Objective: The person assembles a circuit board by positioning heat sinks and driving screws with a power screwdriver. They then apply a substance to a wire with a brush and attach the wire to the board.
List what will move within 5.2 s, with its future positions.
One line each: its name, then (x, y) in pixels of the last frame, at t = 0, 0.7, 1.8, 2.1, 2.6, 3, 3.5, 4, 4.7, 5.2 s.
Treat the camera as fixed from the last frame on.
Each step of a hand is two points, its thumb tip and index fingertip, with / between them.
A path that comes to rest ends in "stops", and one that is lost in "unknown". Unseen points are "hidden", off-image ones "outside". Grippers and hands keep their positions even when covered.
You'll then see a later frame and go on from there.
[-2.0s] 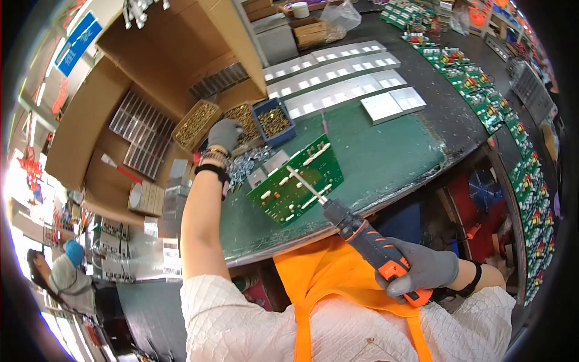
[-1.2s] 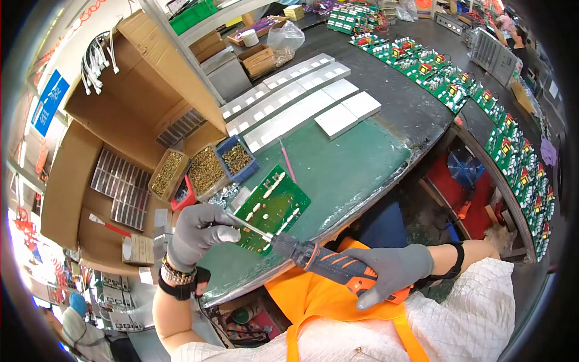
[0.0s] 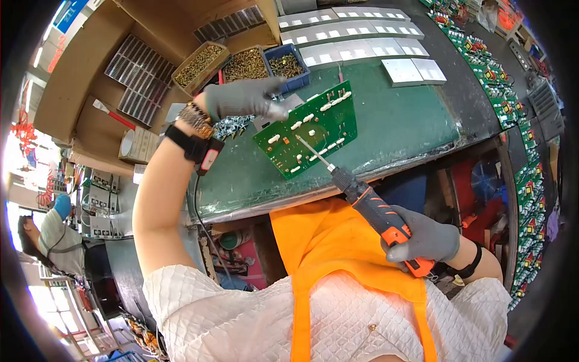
orange and black power screwdriver: (374, 211) (354, 212) (397, 198) (388, 194) (384, 200) (388, 202) (383, 204) (377, 193) (379, 205) (413, 191)
aluminum heat sink: hidden hidden hidden hidden hidden hidden hidden hidden (216, 189) (210, 98)
brass screw: hidden hidden hidden hidden (286, 98) (291, 103) (283, 117) (281, 116) (276, 113) (346, 91)
left hand: (289, 113)/(290, 80) (290, 116)/(298, 98) (253, 76)/(254, 72) (249, 60)/(247, 59) (286, 106)/(289, 103) (290, 106)/(294, 102) (232, 130)/(227, 81) (158, 170)/(144, 156) (222, 194)/(231, 172) (204, 96)/(203, 78)
right hand: (388, 260)/(377, 224) (362, 260)/(362, 250) (410, 253)/(395, 210) (401, 254)/(387, 208) (398, 263)/(382, 210) (402, 263)/(386, 211) (406, 262)/(381, 212) (405, 241)/(376, 201) (402, 248)/(381, 212) (429, 243)/(405, 198)

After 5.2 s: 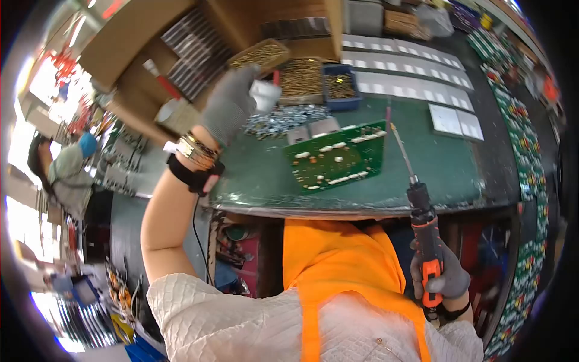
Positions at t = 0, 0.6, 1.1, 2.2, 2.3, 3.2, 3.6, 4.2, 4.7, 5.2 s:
orange and black power screwdriver: (426, 237) (414, 235) (411, 234) (416, 233) (416, 233) (419, 230) (422, 227) (422, 227) (420, 224) (433, 239)
aluminum heat sink: (265, 95) (363, 114) hidden hidden hidden hidden hidden hidden hidden (358, 119)
brass screw: (394, 128) (379, 149) (378, 148) (386, 146) (386, 146) (389, 143) (396, 139) hidden hidden hidden
left hand: (260, 91)/(264, 74) (356, 110)/(371, 113) (388, 130)/(380, 125) (388, 133)/(374, 136) (387, 133)/(375, 134) (386, 135)/(377, 132) (386, 135)/(376, 132) (383, 134)/(375, 130) (384, 130)/(374, 134) (313, 72)/(311, 69)
right hand: (426, 287)/(416, 241) (416, 272)/(408, 240) (415, 270)/(405, 240) unknown

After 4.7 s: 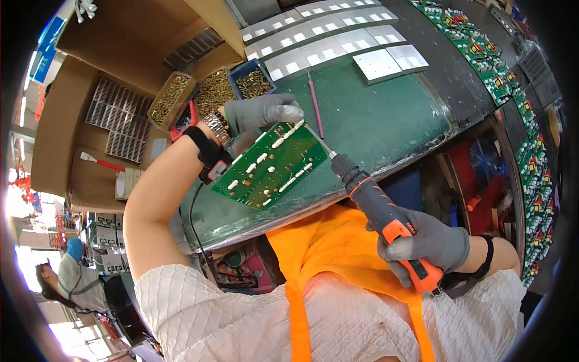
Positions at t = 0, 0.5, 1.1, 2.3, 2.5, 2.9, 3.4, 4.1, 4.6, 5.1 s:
orange and black power screwdriver: (376, 205) (400, 211) (397, 226) (377, 256) (374, 230) (366, 220) (348, 228) (413, 220) (399, 200) (377, 226)
green circuit board with heat sinks: (271, 165) (274, 162) (274, 162) (274, 162) (274, 162) (270, 162) (271, 162) (269, 176) (296, 145) (293, 143)
aluminum heat sink: hidden (271, 118) (271, 118) (271, 118) (271, 118) (275, 117) (277, 117) (273, 144) (315, 132) (315, 133)
left hand: (300, 117)/(298, 122) (220, 86)/(218, 84) (216, 72)/(218, 74) (264, 198)/(259, 177) (256, 151)/(247, 89) (267, 141)/(278, 109) (267, 138)/(282, 114) (251, 169)/(243, 157) (278, 148)/(270, 128) (229, 146)/(223, 147)
right hand: (391, 258)/(375, 232) (413, 269)/(398, 224) (400, 284)/(375, 222) (403, 305)/(377, 272) (388, 279)/(372, 235) (380, 261)/(369, 232) (358, 280)/(353, 253) (424, 259)/(407, 223) (433, 212)/(386, 205) (405, 259)/(372, 227)

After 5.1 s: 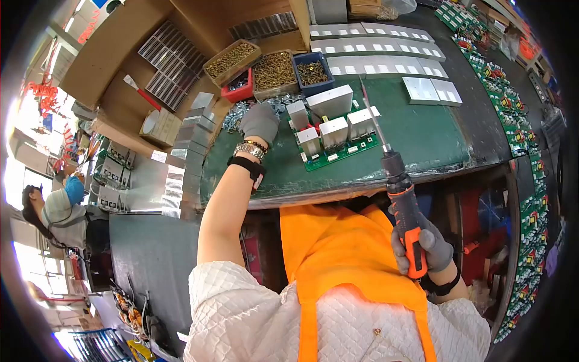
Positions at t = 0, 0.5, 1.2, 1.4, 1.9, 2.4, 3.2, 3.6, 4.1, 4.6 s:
orange and black power screwdriver: (404, 206) (368, 218) (379, 223) (383, 224) (387, 220) (373, 217) (374, 217) (371, 218) (367, 216) (388, 222)
small metal clip with screw: hidden (294, 130) (308, 138) (314, 140) (346, 146) (338, 146) stops
left hand: (276, 117)/(268, 117) (296, 133)/(297, 125) (312, 142)/(314, 133) (323, 149)/(325, 139) (333, 151)/(342, 119) (329, 153)/(338, 115) (326, 146)/(336, 114) (328, 147)/(336, 113) (327, 144)/(335, 113) (317, 92)/(318, 79)
right hand: (427, 235)/(396, 212) (370, 264)/(366, 214) (395, 266)/(371, 233) (403, 267)/(371, 240) (385, 254)/(388, 219) (377, 247)/(370, 222) (378, 247)/(367, 224) (372, 249)/(366, 227) (370, 248)/(362, 226) (394, 259)/(384, 227)

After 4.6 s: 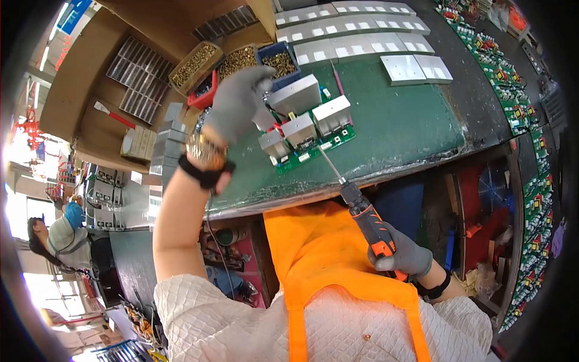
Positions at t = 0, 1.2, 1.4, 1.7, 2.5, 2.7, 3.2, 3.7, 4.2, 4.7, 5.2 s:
orange and black power screwdriver: (370, 226) (375, 218) (371, 219) (361, 221) (326, 236) (327, 234) (341, 226) (341, 229) (336, 230) (331, 227) (330, 231)
brass screw: hidden hidden hidden hidden (258, 171) (251, 160) (277, 137) (274, 140) (275, 149) (251, 133) (253, 139)
small metal clip: hidden hidden hidden hidden hidden hidden hidden hidden hidden (246, 118) (249, 135)
left hand: (274, 91)/(275, 74) (277, 74)/(276, 65) (271, 63)/(268, 58) (266, 96)/(273, 87) (231, 169)/(242, 171) (228, 161)/(239, 153) (241, 101)/(245, 97) (238, 98)/(242, 95) (245, 100)/(251, 98) (217, 119)/(235, 111) (225, 132)/(247, 132)
right hand: (376, 268)/(366, 231) (374, 265)/(370, 215) (371, 267)/(366, 216) (361, 269)/(358, 216) (334, 278)/(327, 234) (334, 277)/(327, 231) (341, 274)/(341, 227) (341, 275)/(340, 227) (336, 277)/(336, 229) (332, 276)/(329, 220) (332, 280)/(331, 226)

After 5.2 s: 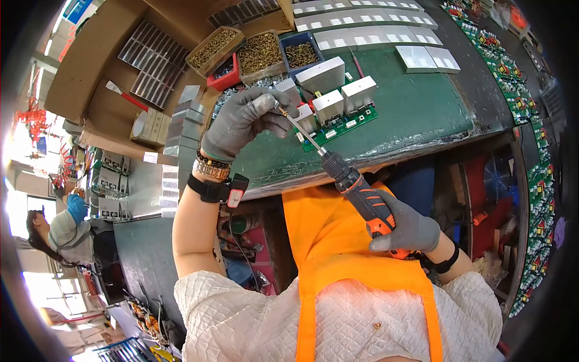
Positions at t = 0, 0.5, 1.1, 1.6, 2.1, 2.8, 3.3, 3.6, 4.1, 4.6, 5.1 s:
orange and black power screwdriver: (365, 200) (371, 203) (364, 204) (367, 203) (359, 203) (353, 205) (399, 188) (404, 181) (403, 180) (389, 188) (387, 194)
brass screw: (284, 113) (312, 134) (310, 133) (311, 133) (310, 131) (307, 130) hidden hidden hidden hidden hidden
small metal clip: (280, 109) (311, 134) (308, 132) (309, 133) (308, 131) (307, 129) hidden hidden hidden hidden hidden
left hand: (267, 97)/(285, 100) (301, 133)/(290, 100) (311, 141)/(298, 102) (308, 137)/(299, 102) (310, 135)/(298, 104) (308, 132)/(298, 101) (297, 54)/(298, 50) (306, 50)/(307, 51) (325, 35)/(326, 36) (319, 87)/(329, 96) (317, 93)/(321, 105)
right hand: (371, 249)/(363, 197) (376, 243)/(372, 204) (365, 239)/(362, 203) (368, 237)/(365, 202) (366, 240)/(356, 216) (363, 245)/(350, 224) (400, 234)/(391, 191) (403, 229)/(392, 186) (406, 227)/(395, 181) (394, 235)/(383, 187) (391, 241)/(382, 190)

